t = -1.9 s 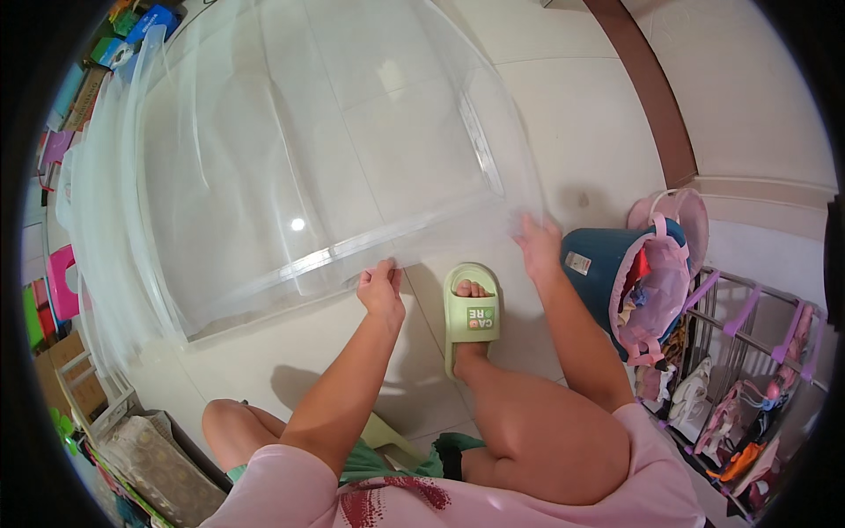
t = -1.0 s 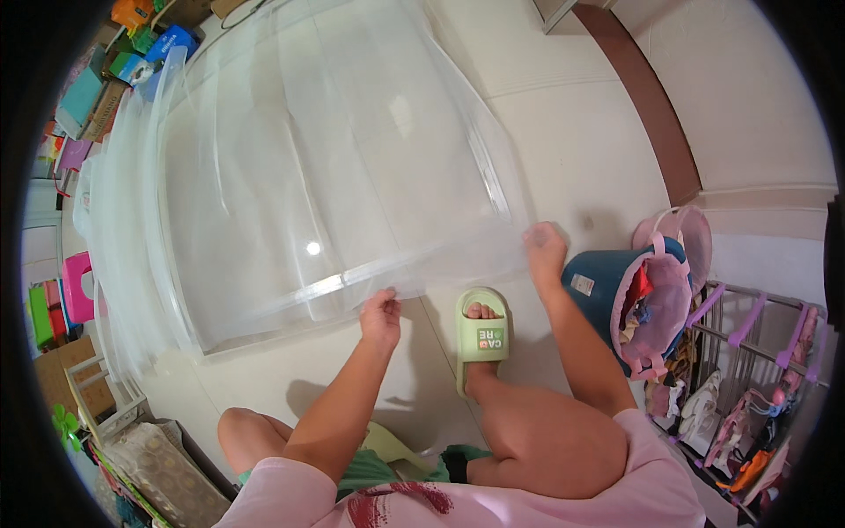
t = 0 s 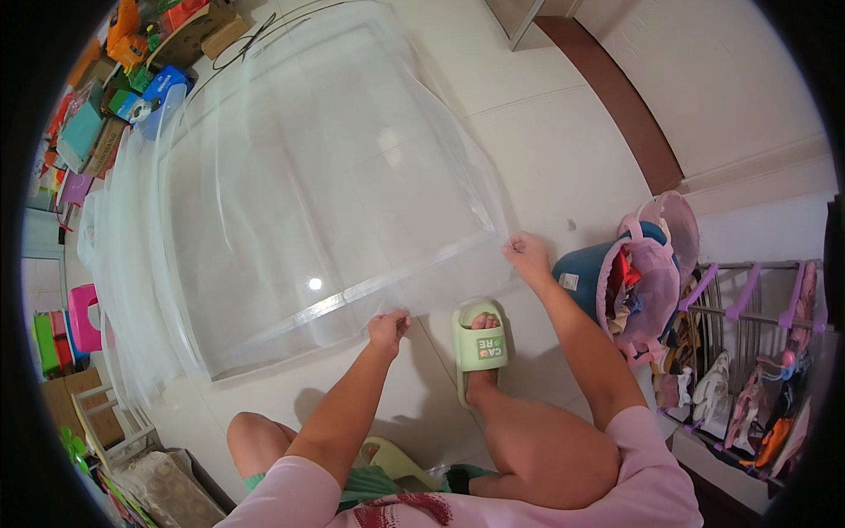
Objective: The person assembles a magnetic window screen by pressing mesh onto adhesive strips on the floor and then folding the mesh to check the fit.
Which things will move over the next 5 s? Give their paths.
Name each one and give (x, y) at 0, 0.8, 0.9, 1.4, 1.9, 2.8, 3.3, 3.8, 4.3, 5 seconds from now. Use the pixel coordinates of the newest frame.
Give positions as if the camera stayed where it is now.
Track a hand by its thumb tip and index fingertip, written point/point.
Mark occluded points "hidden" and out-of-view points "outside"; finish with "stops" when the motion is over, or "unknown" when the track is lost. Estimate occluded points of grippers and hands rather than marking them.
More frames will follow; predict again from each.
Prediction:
white translucent mesh sheet: (298, 201) (287, 186) (287, 186) (294, 174) (294, 181) (211, 244) (203, 255) (183, 276) (204, 283) (235, 285)
left hand: (402, 311)/(402, 313) (417, 343)/(413, 358) (418, 271)/(417, 276) (423, 197)/(416, 159) (427, 208)/(425, 177) (306, 310)/(299, 302) (193, 373)/(212, 374) (162, 376)/(149, 374) (202, 397)/(199, 393) (203, 399)/(205, 400)
right hand: (505, 249)/(510, 243) (478, 177)/(479, 193) (459, 151)/(463, 167) (401, 85)/(406, 92) (437, 103)/(435, 83) (271, 274)/(257, 250) (274, 360)/(252, 334) (242, 369)/(215, 359) (253, 391)/(237, 377) (313, 385)/(292, 364)

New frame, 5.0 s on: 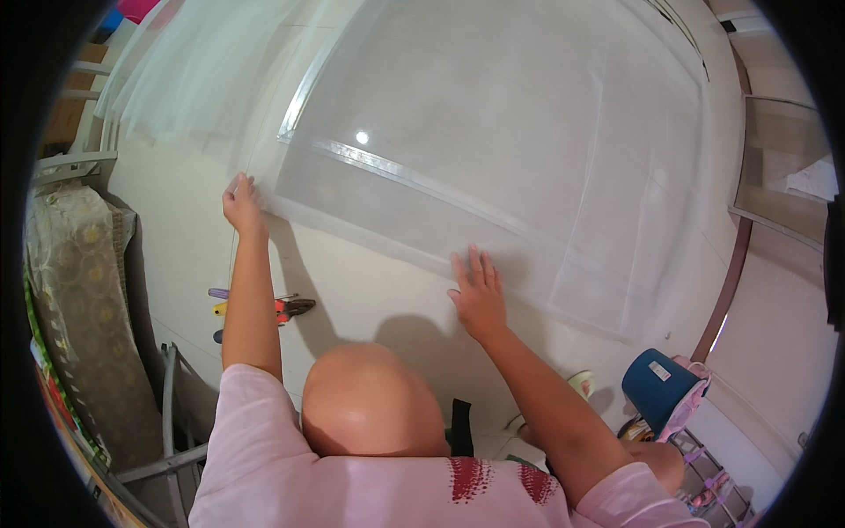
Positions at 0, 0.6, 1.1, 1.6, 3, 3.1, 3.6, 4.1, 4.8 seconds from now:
white translucent mesh sheet: (429, 99) (475, 122) (514, 136) (535, 136) (582, 150) (594, 151) (589, 150) (604, 159) (601, 152)
left hand: (244, 177)/(240, 177) (430, 265)/(449, 250) (456, 269)/(491, 260) (484, 267)/(526, 264) (532, 298)/(558, 281) (548, 299)/(572, 283) (573, 310)/(595, 296) (592, 312)/(618, 307) (567, 300)/(592, 288)
right hand: (453, 291)/(460, 255) (492, 309)/(499, 295) (561, 311)/(550, 315) (576, 290)/(575, 295) (601, 302)/(598, 307) (612, 308)/(607, 310) (611, 310)/(613, 310) (615, 313)/(616, 313) (618, 314)/(617, 314)

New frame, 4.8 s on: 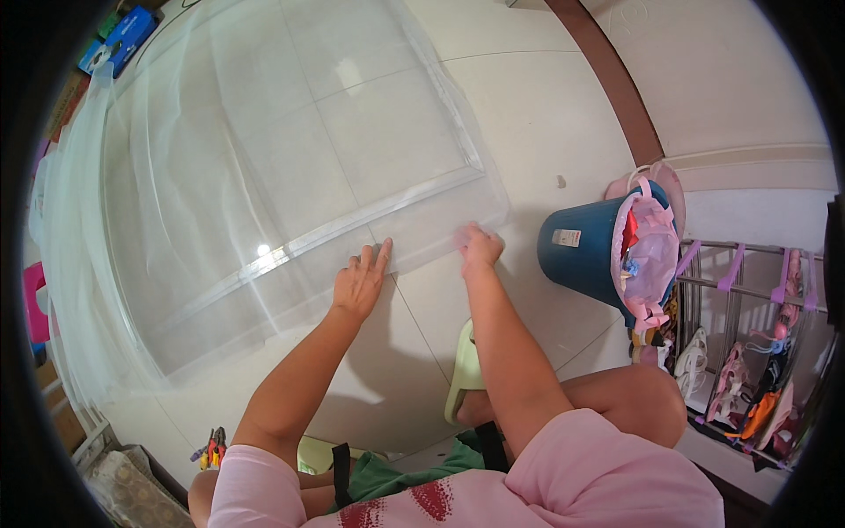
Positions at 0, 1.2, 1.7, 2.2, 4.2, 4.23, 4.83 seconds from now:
white translucent mesh sheet: (257, 148) (262, 150) (266, 149) (266, 149) (182, 221) (180, 223) (168, 227)
left hand: (372, 276)/(385, 241) (377, 273)/(393, 243) (390, 284)/(398, 243) (389, 282)/(400, 247) (226, 355)/(212, 327) (226, 355)/(212, 327) (222, 355)/(202, 334)
right hand: (469, 223)/(471, 224) (501, 213)/(504, 214) (511, 215)/(511, 217) (515, 214)/(514, 216) (298, 297)/(304, 278) (296, 299)/(302, 279) (289, 321)/(300, 282)

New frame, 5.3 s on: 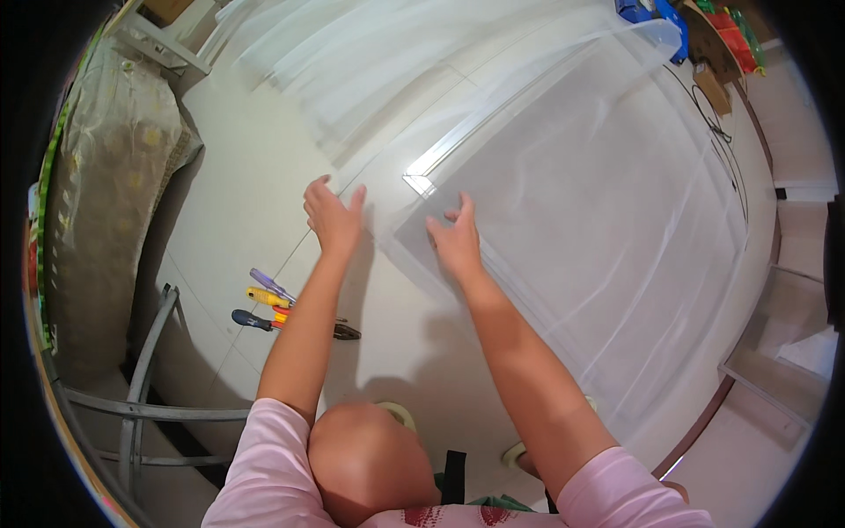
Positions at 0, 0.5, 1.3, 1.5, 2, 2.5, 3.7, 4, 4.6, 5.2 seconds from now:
white translucent mesh sheet: (535, 165) (535, 162) (537, 150) (540, 154) (522, 176) (521, 188) (510, 190) (514, 194) (526, 203) (616, 286)
left hand: (358, 193)/(338, 182) (336, 169)/(329, 145) (320, 139)/(311, 118) (315, 162)/(304, 148) (340, 232)/(346, 226) (369, 202)/(372, 197) (360, 217)/(360, 217) (366, 230)/(364, 226) (347, 239)/(342, 240) (565, 419)/(576, 416)
right hand: (429, 224)/(458, 201) (417, 186)/(453, 157) (451, 178)/(482, 148) unknown

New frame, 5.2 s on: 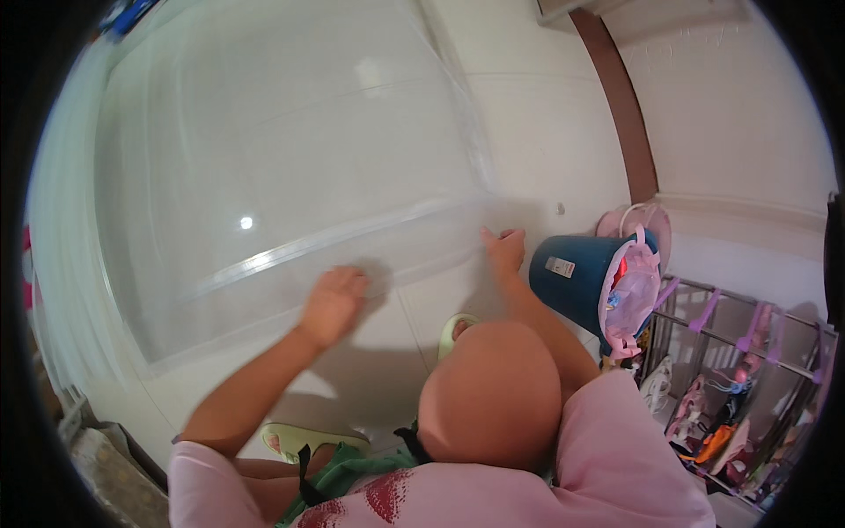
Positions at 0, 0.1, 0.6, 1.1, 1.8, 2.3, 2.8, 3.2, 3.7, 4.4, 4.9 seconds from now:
white translucent mesh sheet: (264, 152) (267, 147) (254, 137) (254, 140) (248, 136) (249, 136) (256, 136) (233, 135) (215, 141) stops
left hand: (352, 301)/(358, 285) (404, 292)/(416, 269) (417, 275)/(431, 250) (410, 275)/(427, 237) (410, 273)/(424, 244) (430, 261)/(445, 241) (425, 291)/(427, 244) (406, 290)/(414, 262) (373, 419)/(380, 403) (423, 296)/(423, 294) outside
right hand: (492, 233)/(506, 235) (493, 237)/(511, 240) (494, 234)/(501, 236) (500, 234)/(506, 241) (492, 222)/(498, 224) (495, 218)/(502, 227) (501, 235)/(515, 234) (476, 244)/(487, 213) (483, 327)/(476, 319) (530, 131)/(517, 139) outside/(433, 5)

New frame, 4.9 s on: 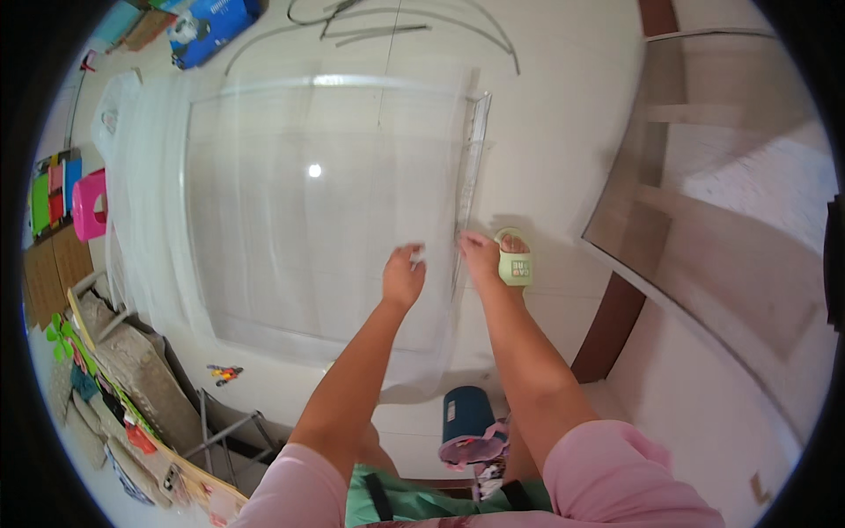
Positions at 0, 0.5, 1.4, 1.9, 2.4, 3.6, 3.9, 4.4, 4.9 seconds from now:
white translucent mesh sheet: (288, 218) (307, 215) (313, 205) (308, 243) (322, 274) (213, 306) (213, 306) (217, 313) (223, 312)
left hand: (417, 264)/(412, 251) (421, 201)/(422, 200) (453, 216)/(454, 178) (390, 275)/(391, 269) (449, 348)/(444, 330) (297, 460)/(296, 454) (261, 447)/(263, 442) (216, 353)/(223, 356) (219, 348)/(220, 349)
right hand: (458, 242)/(457, 239) (435, 178)/(447, 175) (471, 181)/(477, 179) (459, 235)/(467, 237) (459, 274)/(467, 272) (270, 422)/(275, 421) (257, 423)/(260, 420) (263, 390)/(264, 383) (245, 374)/(241, 357)

